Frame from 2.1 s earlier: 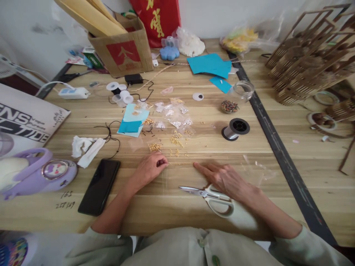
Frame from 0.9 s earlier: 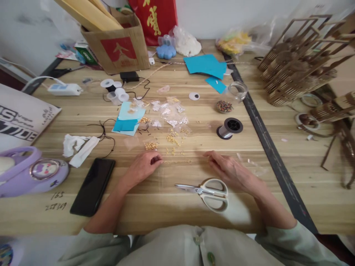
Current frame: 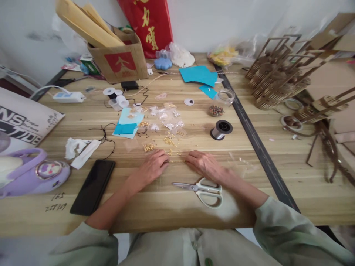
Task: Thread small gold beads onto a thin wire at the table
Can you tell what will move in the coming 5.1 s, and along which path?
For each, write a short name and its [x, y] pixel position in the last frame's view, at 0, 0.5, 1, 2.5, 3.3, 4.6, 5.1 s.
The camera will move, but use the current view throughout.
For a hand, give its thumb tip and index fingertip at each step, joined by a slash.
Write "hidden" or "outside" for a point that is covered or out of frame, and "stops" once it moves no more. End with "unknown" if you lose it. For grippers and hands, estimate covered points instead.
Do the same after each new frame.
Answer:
thin wire with gold beads: [169, 163] [167, 164] [170, 161] [185, 158] [185, 157] [177, 152] [172, 151]
left hand: [169, 162]/[168, 164] [166, 163]/[165, 167] [169, 162]/[169, 164] [183, 158]/[185, 160] [183, 157]/[183, 159] [176, 151]/[178, 152] [171, 149]/[172, 150]
right hand: [188, 162]/[186, 163] [186, 160]/[185, 161] [193, 161]/[189, 160] [195, 159]/[190, 158] [195, 159]/[194, 161] [190, 159]/[187, 159] [193, 158]/[190, 159]

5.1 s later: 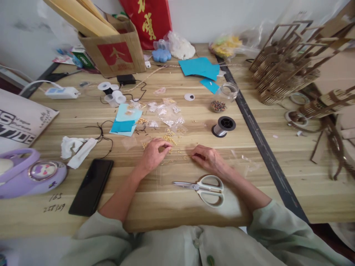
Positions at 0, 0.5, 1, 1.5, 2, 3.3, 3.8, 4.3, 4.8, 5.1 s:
thin wire with gold beads: [172, 150] [162, 157] [163, 153] [167, 154] [185, 159] stops
left hand: [171, 148]/[172, 148] [161, 155]/[160, 159] [164, 150]/[166, 147] [167, 151]/[167, 150] [184, 163]/[189, 161] stops
right hand: [194, 157]/[190, 158] [195, 161]/[195, 163] [194, 158]/[196, 161] [195, 161]/[195, 161] [196, 161]/[196, 162] [196, 160]/[198, 162] [196, 159]/[198, 162] [197, 160]/[199, 163] stops

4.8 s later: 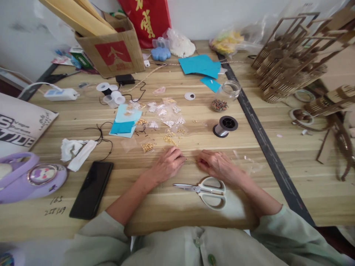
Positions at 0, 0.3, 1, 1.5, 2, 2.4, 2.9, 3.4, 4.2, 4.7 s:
thin wire with gold beads: [186, 160] [186, 160] [185, 160] [186, 159] [171, 162] [171, 162] [166, 163] [166, 163] [190, 157] [195, 160]
left hand: [184, 163]/[187, 162] [184, 162]/[187, 162] [185, 161]/[184, 162] [186, 160]/[185, 162] [165, 146]/[163, 157] [169, 149]/[169, 151] [166, 145]/[167, 144] [166, 145]/[167, 143] [190, 160]/[191, 153] [198, 157]/[194, 157]
right hand: [200, 162]/[202, 165] [201, 162]/[202, 164] [197, 162]/[197, 162] [196, 161]/[195, 163] [237, 138]/[232, 138] [225, 160]/[222, 162] [217, 163]/[216, 165] [214, 159]/[214, 159] [203, 157]/[201, 157] [203, 158]/[201, 158]

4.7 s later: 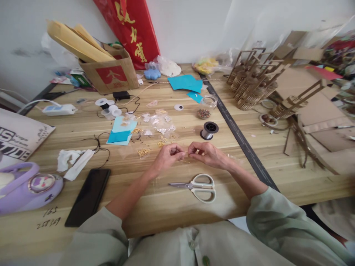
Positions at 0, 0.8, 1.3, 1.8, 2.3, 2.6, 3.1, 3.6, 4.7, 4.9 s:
thin wire with gold beads: [185, 157] [181, 156] [180, 156] [180, 155] [180, 155] [179, 156] [179, 156] [179, 156] [179, 152] [180, 153]
left hand: [187, 155]/[184, 156] [182, 151]/[180, 153] [178, 158]/[179, 158] [178, 158]/[177, 161] [178, 159]/[177, 161] [178, 158]/[177, 161] [177, 160]/[176, 162] [175, 162]/[176, 164] [180, 152]/[179, 153] [182, 152]/[179, 153]
right hand: [191, 156]/[190, 156] [185, 152]/[183, 153] [185, 154]/[184, 154] [186, 153]/[185, 153] [186, 152]/[185, 152] [186, 152]/[185, 152] [186, 152]/[185, 153] [186, 152]/[185, 153] [184, 154]/[185, 155] [184, 154]/[185, 156]

